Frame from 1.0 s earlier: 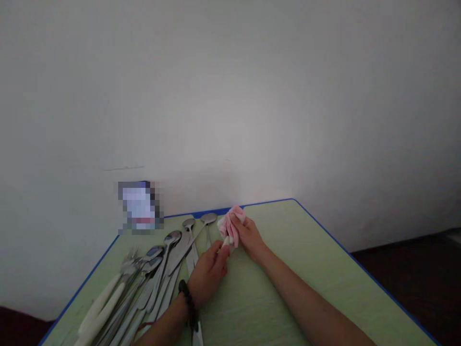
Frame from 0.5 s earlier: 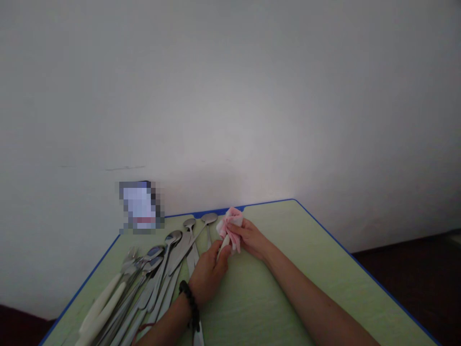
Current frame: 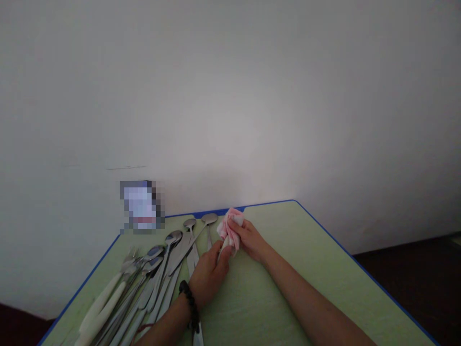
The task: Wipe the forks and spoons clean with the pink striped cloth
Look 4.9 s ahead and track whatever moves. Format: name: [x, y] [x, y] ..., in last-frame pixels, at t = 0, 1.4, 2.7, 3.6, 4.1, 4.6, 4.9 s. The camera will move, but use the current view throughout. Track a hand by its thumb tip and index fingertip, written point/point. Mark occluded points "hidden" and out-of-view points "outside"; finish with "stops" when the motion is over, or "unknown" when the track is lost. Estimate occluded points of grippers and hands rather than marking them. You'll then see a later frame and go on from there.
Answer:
fork with cream handle: [226, 241] [227, 244] [231, 237] [228, 237] [227, 236] [231, 234] [231, 232]
right hand: [229, 220]/[226, 227] [228, 222]/[229, 226] [239, 214]/[229, 216] [231, 229]/[226, 230] [233, 221]/[229, 222] [240, 211]/[230, 218] [240, 211]/[227, 223]

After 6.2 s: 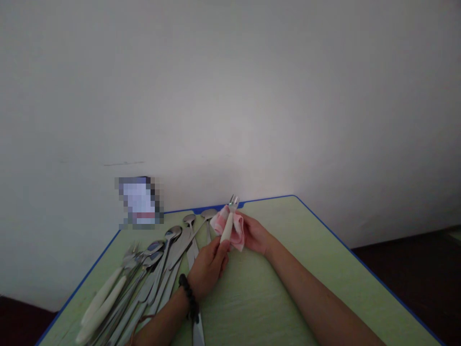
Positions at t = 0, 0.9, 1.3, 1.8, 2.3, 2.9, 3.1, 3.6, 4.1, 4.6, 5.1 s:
left hand: [229, 238]/[229, 254] [231, 244]/[233, 249] [234, 250]/[234, 249] [229, 239]/[230, 252] [230, 241]/[228, 256] [228, 238]/[228, 251] [229, 239]/[229, 253] [230, 242]/[228, 256] [233, 245]/[229, 261] stops
right hand: [235, 212]/[228, 214] [233, 218]/[228, 221] [233, 208]/[228, 223] [236, 226]/[227, 219] [231, 211]/[226, 217] [231, 214]/[228, 220] [231, 212]/[225, 217] [229, 217]/[223, 220] [230, 219]/[224, 218] [237, 204]/[230, 217] [238, 203]/[228, 215]

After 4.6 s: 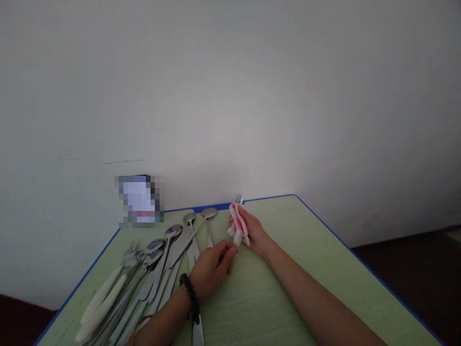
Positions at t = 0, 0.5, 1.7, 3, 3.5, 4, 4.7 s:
fork with cream handle: [238, 224] [235, 226] [227, 221] [233, 232] [225, 235] stops
pink striped cloth: [238, 223] [236, 222] [227, 225] [233, 219] stops
left hand: [235, 248]/[236, 257] [234, 246]/[231, 257] [227, 235]/[226, 255] [236, 247]/[226, 262] [229, 239]/[228, 253] [230, 240]/[230, 254] [230, 241]/[230, 250]
right hand: [238, 203]/[231, 216] [239, 203]/[228, 214] [224, 218]/[221, 214] [233, 206]/[225, 213] [226, 216]/[220, 219] [236, 205]/[224, 215] [232, 210]/[223, 217]

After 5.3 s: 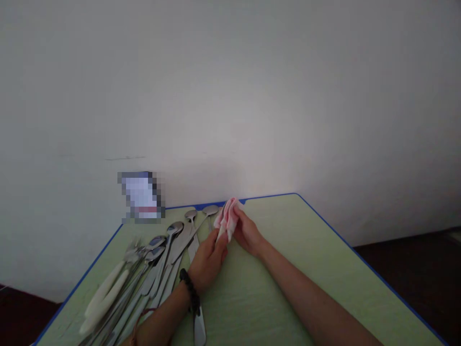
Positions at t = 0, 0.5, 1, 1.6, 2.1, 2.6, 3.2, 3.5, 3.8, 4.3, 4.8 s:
left hand: [228, 232]/[228, 242] [229, 234]/[231, 244] [229, 235]/[232, 244] [227, 235]/[229, 248] [230, 236]/[232, 247] [230, 238]/[232, 237] [227, 234]/[226, 217] [228, 236]/[228, 220] [229, 238]/[232, 222] [227, 236]/[227, 219] [228, 236]/[229, 223]
right hand: [233, 205]/[225, 208] [237, 206]/[231, 208] [240, 199]/[225, 205] [227, 216]/[226, 210] [233, 208]/[229, 206] [234, 216]/[229, 208] [228, 215]/[224, 210] [230, 210]/[227, 207] [238, 203]/[232, 203] [228, 215]/[223, 211] [240, 200]/[229, 206]

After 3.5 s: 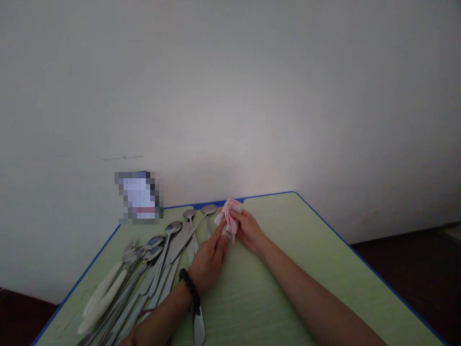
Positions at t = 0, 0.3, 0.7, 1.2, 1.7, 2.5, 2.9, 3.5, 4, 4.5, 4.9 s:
left hand: [226, 235]/[227, 219] [228, 237]/[231, 221] [226, 235]/[226, 218] [227, 235]/[228, 222] [225, 235]/[224, 227] [229, 236]/[228, 225] [221, 229]/[220, 224] [219, 231]/[221, 227] [227, 242]/[232, 245] [226, 240]/[233, 242] [230, 239]/[237, 238]
right hand: [229, 209]/[225, 206] [237, 202]/[230, 202] [227, 214]/[222, 210] [239, 199]/[228, 205] [227, 212]/[225, 211] [239, 199]/[228, 208] [231, 208]/[229, 207] unknown

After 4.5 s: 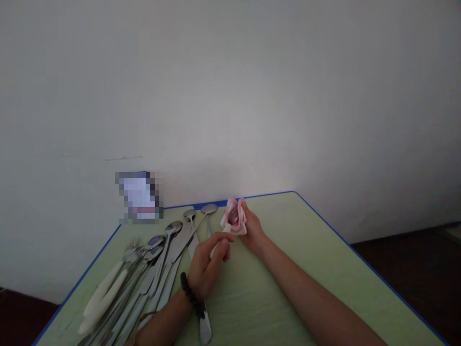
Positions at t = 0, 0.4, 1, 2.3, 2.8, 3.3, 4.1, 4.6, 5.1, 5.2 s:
pink striped cloth: [234, 216] [230, 217] [230, 218] [233, 213] [229, 216] [223, 206] [238, 212] [225, 215] [230, 218] [231, 218]
left hand: [225, 240]/[233, 242] [230, 240]/[237, 238] [235, 248]/[240, 243] [230, 236]/[234, 239] [227, 237]/[229, 234] unknown
right hand: [243, 198]/[232, 203] [234, 201]/[221, 209] [228, 207]/[224, 212] [242, 197]/[227, 199] [236, 203]/[225, 207] [230, 208]/[226, 196] [243, 198]/[239, 199] [234, 201]/[222, 211] [233, 204]/[227, 210] [234, 203]/[228, 210]

